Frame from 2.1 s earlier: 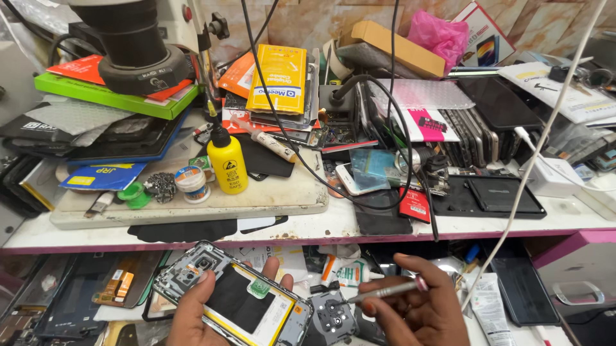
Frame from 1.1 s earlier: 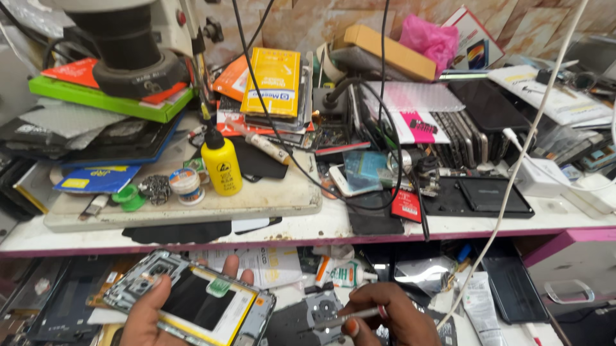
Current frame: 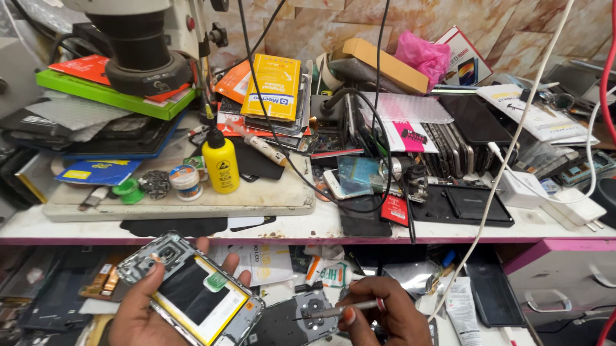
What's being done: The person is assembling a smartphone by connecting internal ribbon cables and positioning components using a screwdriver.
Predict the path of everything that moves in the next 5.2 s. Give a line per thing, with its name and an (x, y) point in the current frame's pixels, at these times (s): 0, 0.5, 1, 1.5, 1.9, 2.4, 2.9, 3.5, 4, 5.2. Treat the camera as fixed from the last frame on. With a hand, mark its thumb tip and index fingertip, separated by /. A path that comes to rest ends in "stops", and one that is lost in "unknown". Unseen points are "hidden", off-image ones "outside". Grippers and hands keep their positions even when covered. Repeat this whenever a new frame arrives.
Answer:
opened smartphone with exposed battery: (191, 291) (195, 303) (279, 290) (282, 295) (287, 288) (291, 288) (284, 292) (180, 304) (175, 317) (239, 317)
silver precision screwdriver with pink cap: (343, 309) (341, 309) (318, 232) (101, 176) (117, 170) (112, 163) (116, 164) (266, 270) (338, 321) (364, 305)
left hand: (153, 268)/(181, 242) (155, 275)/(188, 249) (263, 264)/(270, 255) (275, 267)/(273, 260) (282, 262)/(274, 257) (285, 262)/(269, 256) (276, 266)/(264, 263) (145, 276)/(166, 258) (147, 273)/(196, 261) (233, 304)/(236, 258)
right hand: (350, 306)/(355, 286) (348, 308)/(354, 288) (322, 251)/(332, 230) (103, 180)/(97, 162) (112, 168)/(114, 154) (102, 173)/(106, 159) (107, 175)/(106, 161) (358, 310)/(369, 301) (336, 321)/(341, 317) (364, 309)/(369, 297)

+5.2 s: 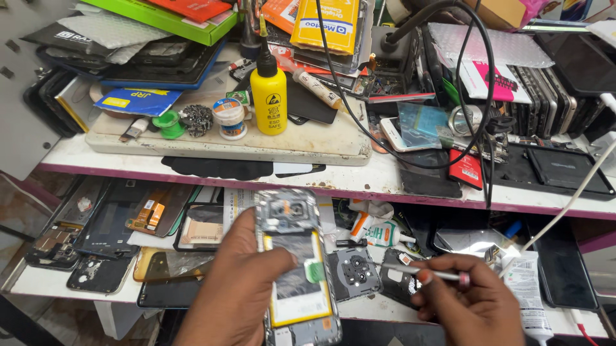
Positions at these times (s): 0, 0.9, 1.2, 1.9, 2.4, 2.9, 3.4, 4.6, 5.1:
opened smartphone with exposed battery: (295, 269) (395, 292) (392, 290) (391, 282) (388, 282) (410, 292) (421, 297) (426, 313) (422, 317)
silver precision screwdriver with pink cap: (428, 273) (479, 273) (474, 275) (487, 275) (484, 274) (491, 286) (477, 288) (475, 284) (469, 290)
left hand: (291, 255)/(292, 205) (408, 276)/(412, 259) (405, 272)/(410, 265) (410, 276)/(408, 267) (408, 278)/(406, 266) (435, 326)/(433, 313) (447, 339)/(446, 323) outside outside
right hand: (429, 277)/(433, 265) (500, 280)/(510, 260) (495, 283)/(506, 262) (508, 283)/(528, 254) (506, 283)/(525, 255) (504, 290)/(538, 264) (489, 300)/(519, 268) (456, 293)/(470, 254) (450, 297)/(470, 256)

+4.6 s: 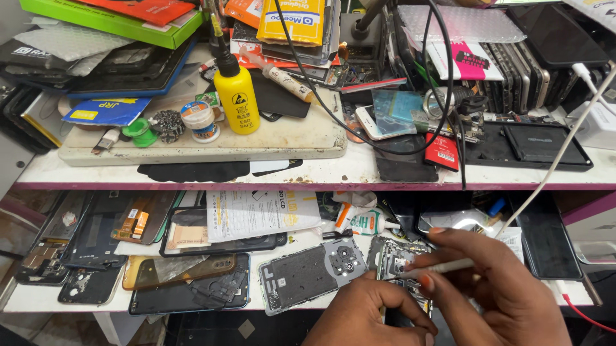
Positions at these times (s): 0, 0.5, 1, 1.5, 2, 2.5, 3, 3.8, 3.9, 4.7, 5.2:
opened smartphone with exposed battery: (400, 300) (398, 304) (392, 297) (386, 282) (385, 283) (384, 285) stops
silver precision screwdriver with pink cap: (445, 267) (440, 273) (487, 255) (505, 269) (497, 271) (494, 265) (480, 261) (467, 257) (449, 257) (453, 256) (495, 248)
left hand: (424, 345)/(425, 333) (426, 342)/(420, 336) (416, 309)/(415, 307) (407, 286)/(409, 276) (407, 287)/(410, 279) (393, 268)/(403, 270) (397, 280)/(405, 286) (392, 282)/(397, 286) (389, 283)/(398, 286) (388, 279)/(398, 281) (396, 279)/(404, 272)
right hand: (428, 278)/(439, 237) (422, 282)/(438, 239) (476, 258)/(542, 214) (498, 265)/(562, 241) (489, 264)/(542, 245) (480, 259)/(550, 232) (467, 257)/(532, 227) (450, 261)/(482, 230) (449, 266)/(475, 230) (440, 266)/(460, 232) (479, 251)/(545, 203)

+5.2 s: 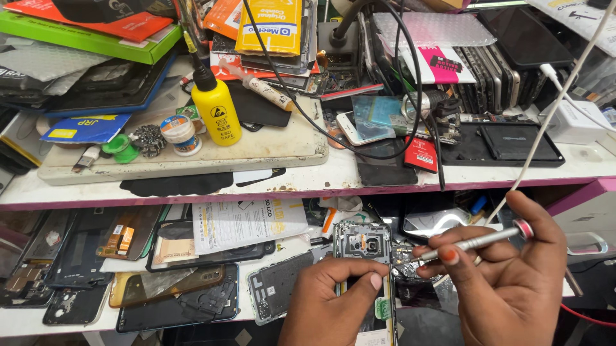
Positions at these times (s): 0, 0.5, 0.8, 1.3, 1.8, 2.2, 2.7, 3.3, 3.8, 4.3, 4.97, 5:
opened smartphone with exposed battery: (364, 290) (367, 293) (366, 294) (366, 294) (365, 295) (368, 295) (370, 298) (363, 300) (360, 299) (361, 293) (313, 275) (311, 275)
silver precision screwdriver with pink cap: (467, 245) (448, 253) (450, 255) (448, 257) (445, 262) (444, 259) (422, 258) (420, 261) (415, 259) (472, 238) (526, 234) (522, 237)
left hand: (376, 280)/(384, 272) (380, 283)/(387, 274) (380, 282)/(386, 276) (379, 283)/(386, 276) (379, 283)/(387, 277) (377, 294)/(375, 238) (375, 302)/(363, 226) (366, 300)/(322, 214) (363, 301)/(323, 219) (360, 292)/(319, 217) (309, 257)/(264, 205) (307, 256)/(262, 205)
right hand: (452, 249)/(511, 199) (433, 256)/(486, 209) (435, 256)/(489, 209) (430, 259)/(488, 213) (425, 266)/(482, 218) (427, 264)/(483, 219) (412, 271)/(448, 224) (410, 266)/(426, 247) (407, 268)/(423, 243) (485, 235)/(505, 198) (485, 232)/(493, 236) (483, 231)/(489, 233)

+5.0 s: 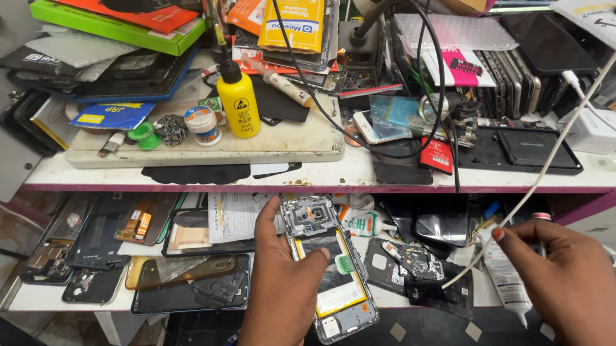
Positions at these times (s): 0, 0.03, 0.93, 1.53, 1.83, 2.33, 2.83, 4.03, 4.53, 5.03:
opened smartphone with exposed battery: (326, 268) (325, 268) (315, 269) (260, 235) (253, 231) (252, 232) (252, 232) (253, 238) (269, 244) (362, 285)
silver precision screwdriver with pink cap: (541, 240) (537, 242) (462, 242) (394, 262) (364, 263) (361, 255) (363, 254) (365, 255) (403, 235) (453, 239)
left hand: (324, 250)/(281, 199) (322, 249)/(279, 199) (309, 251)/(274, 200) (241, 223)/(236, 192) (233, 220)/(223, 199) (232, 222)/(224, 200) (231, 224)/(225, 202) (225, 226)/(194, 196) (258, 224)/(225, 170) (371, 265)/(372, 247)
right hand: (498, 236)/(506, 240) (496, 235)/(502, 238) (467, 264)/(463, 257) (393, 284)/(372, 254) (373, 270)/(374, 227) (367, 263)/(373, 228) (369, 262)/(375, 228) (369, 260)/(375, 229) (410, 242)/(425, 209) (462, 242)/(494, 212)

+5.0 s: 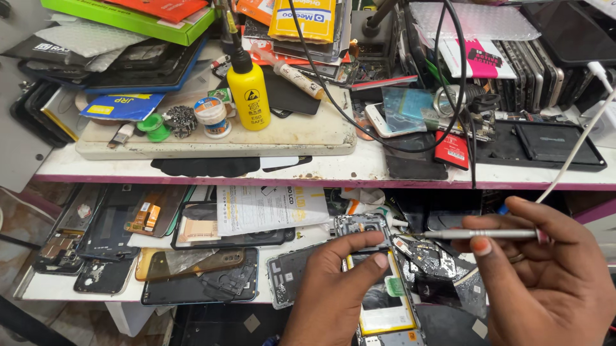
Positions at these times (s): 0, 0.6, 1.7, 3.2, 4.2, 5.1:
opened smartphone with exposed battery: (375, 281) (381, 277) (377, 273) (396, 296) (400, 293) (401, 301)
silver precision screwdriver with pink cap: (474, 235) (461, 246) (467, 246) (465, 242) (469, 251) (460, 249)
left hand: (385, 260)/(386, 241) (379, 256)/(388, 249) (384, 259)/(385, 250) (416, 303)/(412, 297) (415, 324)/(412, 311) (415, 328)/(414, 318)
right hand: (483, 237)/(519, 206) (466, 250)/(499, 217) (479, 250)/(509, 217) (470, 247)/(507, 213) (458, 255)/(482, 213) (443, 258)/(464, 215)

